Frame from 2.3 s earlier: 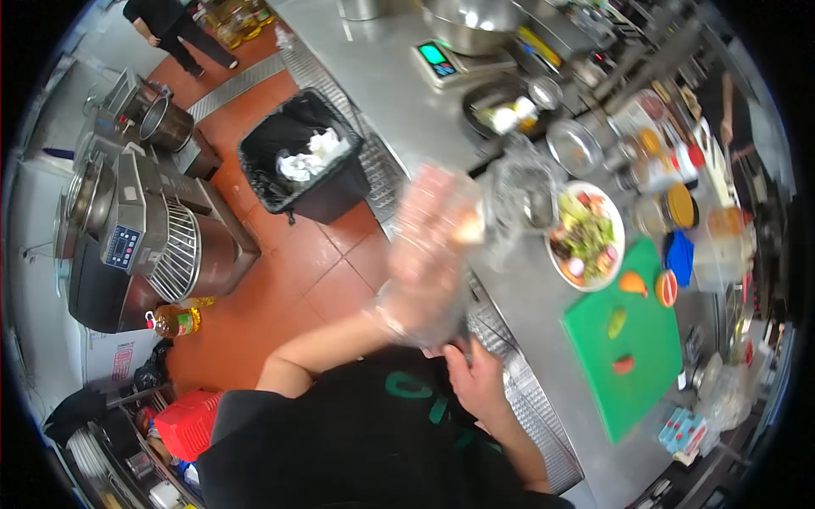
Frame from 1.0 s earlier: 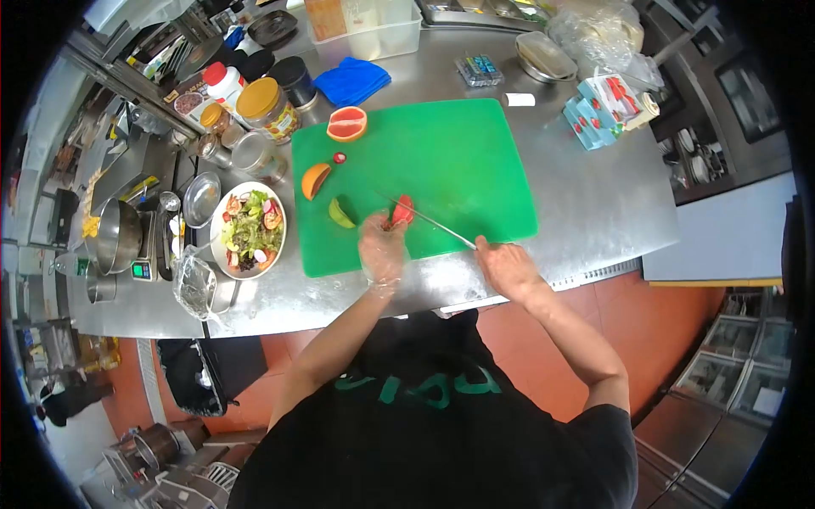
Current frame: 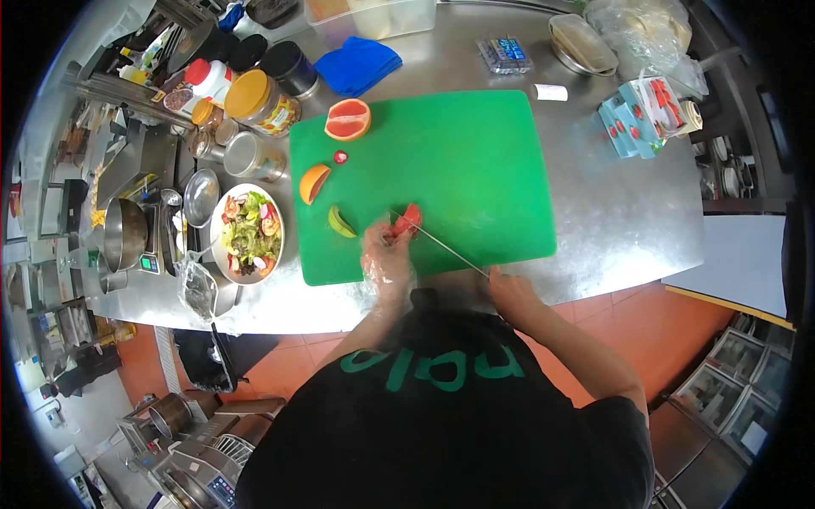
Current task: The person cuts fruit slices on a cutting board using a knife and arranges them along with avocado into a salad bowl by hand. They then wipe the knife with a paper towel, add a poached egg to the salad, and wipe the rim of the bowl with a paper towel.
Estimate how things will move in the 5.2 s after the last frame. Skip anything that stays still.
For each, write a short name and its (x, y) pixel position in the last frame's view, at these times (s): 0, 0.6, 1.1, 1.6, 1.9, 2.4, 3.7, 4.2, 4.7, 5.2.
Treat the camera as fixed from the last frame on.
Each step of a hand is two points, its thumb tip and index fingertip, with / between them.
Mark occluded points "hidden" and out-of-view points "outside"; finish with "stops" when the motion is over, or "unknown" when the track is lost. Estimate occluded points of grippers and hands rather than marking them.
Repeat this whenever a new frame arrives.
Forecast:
chef's knife with black handle: (458, 256) (457, 252) (463, 255) (433, 236) (435, 246) (444, 255) (465, 211) (468, 218) (468, 219) (455, 224)
large grapefruit chunk: (411, 215) (443, 203) (443, 203) (443, 203) (443, 203) (443, 203) (445, 202) (449, 207) (258, 230) (224, 209)
left hand: (408, 231)/(391, 222) (405, 220)/(401, 222) (403, 215)/(399, 221) (405, 216)/(403, 224) (406, 224)/(402, 230) (410, 235)/(396, 225) (455, 196)/(439, 204) (457, 208)/(448, 197) (266, 230)/(255, 228) (220, 204)/(211, 210)
right hand: (488, 287)/(491, 271) (490, 287)/(495, 267) (498, 292)/(503, 273) (461, 271)/(471, 265) (459, 273)/(468, 268) (474, 283)/(480, 275) (496, 237)/(499, 230) (497, 253)/(505, 249) (497, 256)/(505, 253) (486, 267)/(493, 265)

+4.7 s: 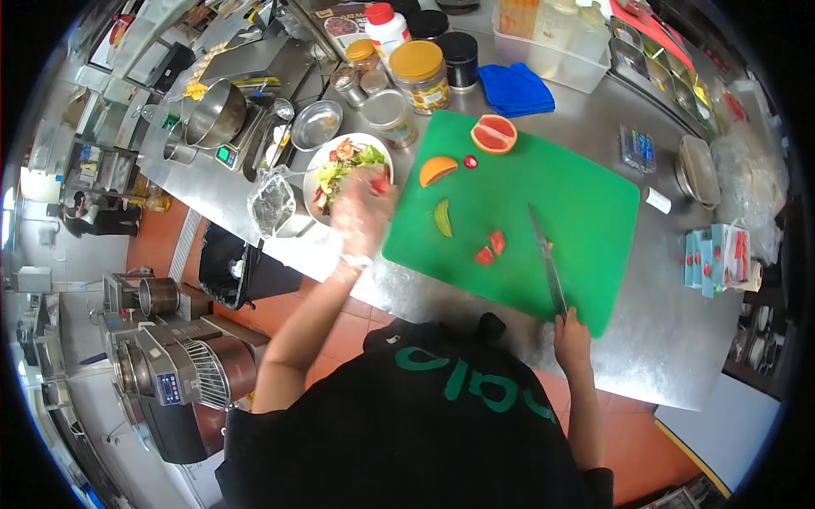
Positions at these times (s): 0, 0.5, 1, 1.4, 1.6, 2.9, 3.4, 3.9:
chef's knife with black handle: (551, 274) (540, 272) (541, 270) (598, 287) (601, 290) (586, 263) (589, 274) (587, 279)
large grapefruit chunk: (379, 185) (344, 149) (352, 149) stops
left hand: (391, 189)/(383, 181) (344, 141)/(332, 141) (371, 139)/(358, 141) (537, 263)/(544, 254) (503, 240)/(515, 225) (314, 193)/(311, 183) (403, 221)/(407, 202) (498, 244)/(504, 233)
right hand: (559, 317)/(565, 317) (548, 321)/(553, 322) (548, 319)/(554, 320) (583, 330)/(581, 332) (581, 333)/(579, 338) (570, 313)/(571, 313) (574, 316)/(572, 318) (569, 321)/(567, 326)

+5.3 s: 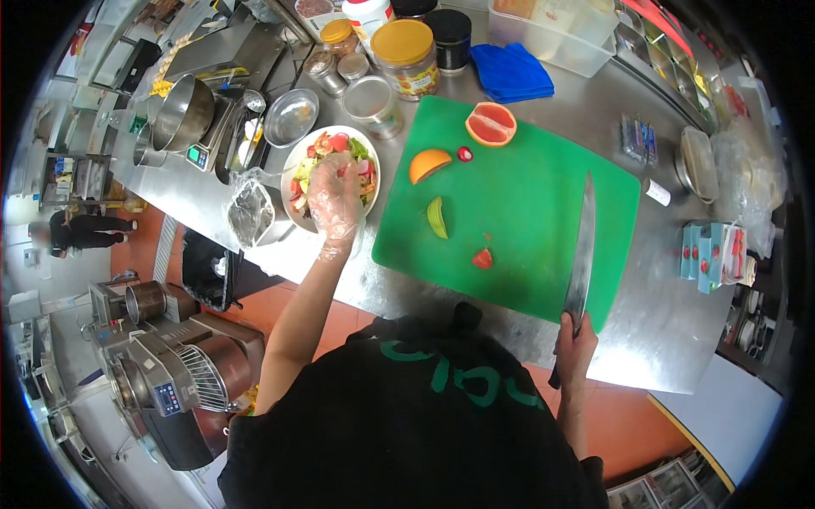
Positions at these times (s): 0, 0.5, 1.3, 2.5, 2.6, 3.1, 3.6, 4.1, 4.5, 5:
chef's knife with black handle: (579, 270) (578, 266) (575, 265) (570, 269) (566, 265) (559, 261) (564, 265) (573, 258) (579, 245) (578, 249)
peeled grapefruit piece: (341, 169) (351, 177) (364, 187) stops
peeled grapefruit piece: (483, 258) (483, 258) (483, 258) (385, 249) (324, 223) stops
left hand: (352, 167)/(346, 161) (367, 190)/(363, 185) (358, 192)/(353, 185) (391, 249)/(394, 246) (333, 223)/(323, 222) (326, 204)/(324, 191) (362, 194)/(360, 187) (378, 209)/(361, 179) (414, 221)/(406, 188) (444, 222)/(429, 202)
right hand: (567, 314)/(565, 321) (565, 314)/(564, 317) (564, 313)/(564, 315) (557, 314)/(558, 319) (554, 312)/(554, 317) (551, 310)/(551, 314) (555, 313)/(557, 314) (568, 312)/(579, 292) (570, 296)/(583, 276) (567, 303)/(584, 280)

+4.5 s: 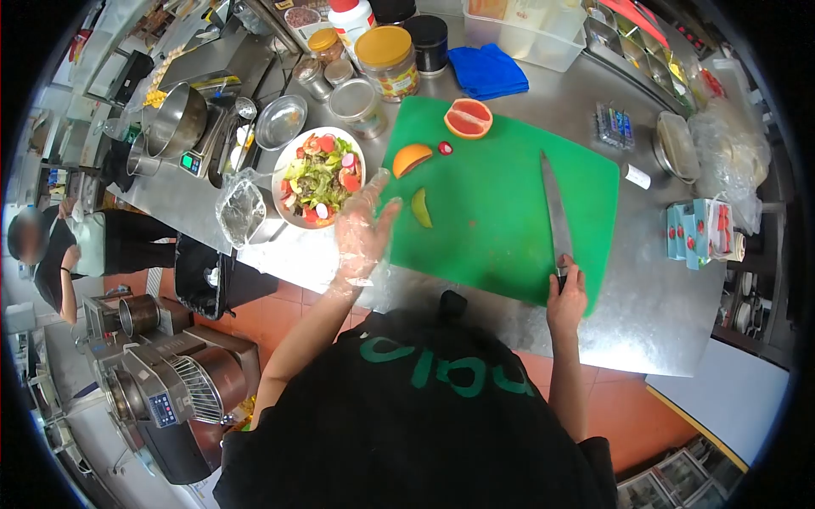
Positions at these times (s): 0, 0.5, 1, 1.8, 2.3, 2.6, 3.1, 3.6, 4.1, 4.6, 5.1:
sliced avocado wedge: (420, 209) (421, 207) (434, 214) (477, 231) (463, 233) (430, 233) (312, 201) (296, 168) (313, 169) stops
left hand: (397, 204)/(388, 173) (427, 210)/(412, 192) (442, 209)/(446, 200) (494, 219)/(494, 211) (478, 223)/(480, 214) (434, 219)/(444, 210) (298, 191)/(313, 182) (288, 168)/(299, 157) (311, 163)/(313, 148) (305, 170)/(316, 149) (290, 169)/(292, 163)

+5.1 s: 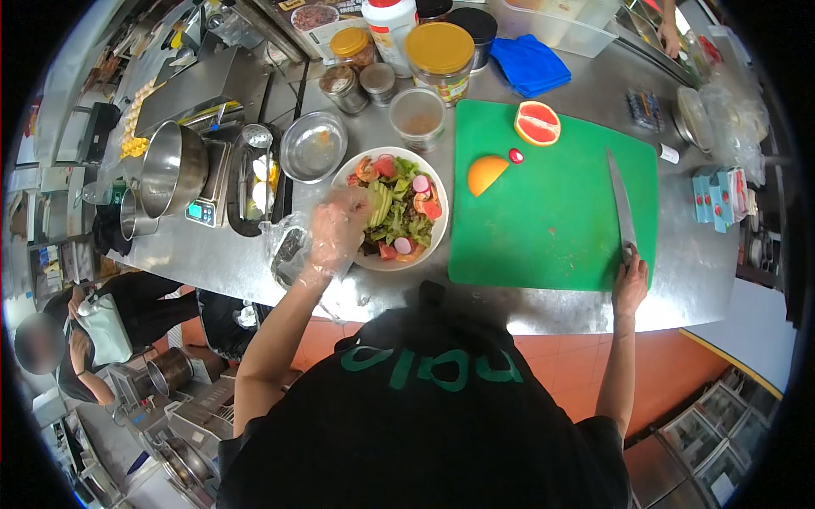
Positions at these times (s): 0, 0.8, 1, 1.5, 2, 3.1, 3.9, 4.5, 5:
chef's knife with black handle: (625, 216) (624, 216) (635, 257) (628, 261) (621, 233) hidden (521, 350) (608, 258) (635, 303)
metal container with plastic wrap: (297, 255) (297, 255) (297, 255) (297, 255) (304, 265) (222, 255) stops
white paper towel: hidden hidden hidden hidden hidden hidden (322, 274) (425, 317) (452, 312)
left hand: (367, 209)/(367, 201) (389, 216)/(386, 204) (382, 224)/(424, 211) (361, 308)/(399, 316) (272, 297)/(276, 304) (203, 315)/(219, 308) (323, 299)/(340, 270) (424, 337)/(427, 328) (455, 328)/(463, 328)
right hand: (626, 268)/(634, 245) (628, 271)/(635, 248) (635, 287)/(639, 272) (624, 289)/(635, 271) (615, 255)/(631, 233) outside (406, 337)/(397, 299) (586, 290)/(615, 262) (616, 336)/(618, 332)

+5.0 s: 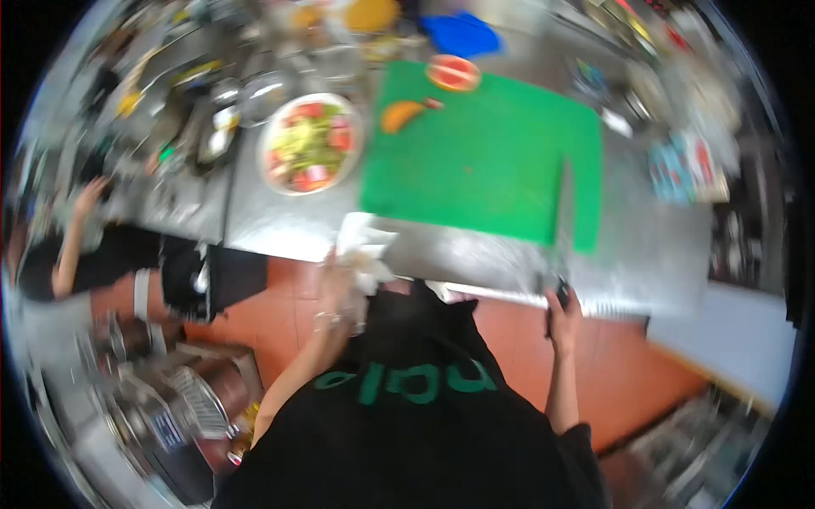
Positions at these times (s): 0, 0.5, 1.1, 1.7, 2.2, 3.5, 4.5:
chef's knife with black handle: (563, 242) (591, 286) (549, 263) (503, 249) (481, 274) (581, 291) (529, 253)
white paper towel: (364, 251) (386, 260) (424, 260) (467, 258) (440, 259) (529, 265) (375, 252)
left hand: (366, 267)/(376, 270) (377, 264)/(377, 249) (411, 249)/(423, 252) (467, 249)/(477, 243) (433, 240)/(433, 233) (528, 260)/(540, 257) (376, 248)/(386, 250)
right hand: (550, 292)/(554, 291) (564, 310)/(566, 316) (538, 290)/(536, 299) (512, 287)/(518, 294) (497, 314)/(506, 314) (569, 326)/(563, 334) (531, 291)/(536, 290)

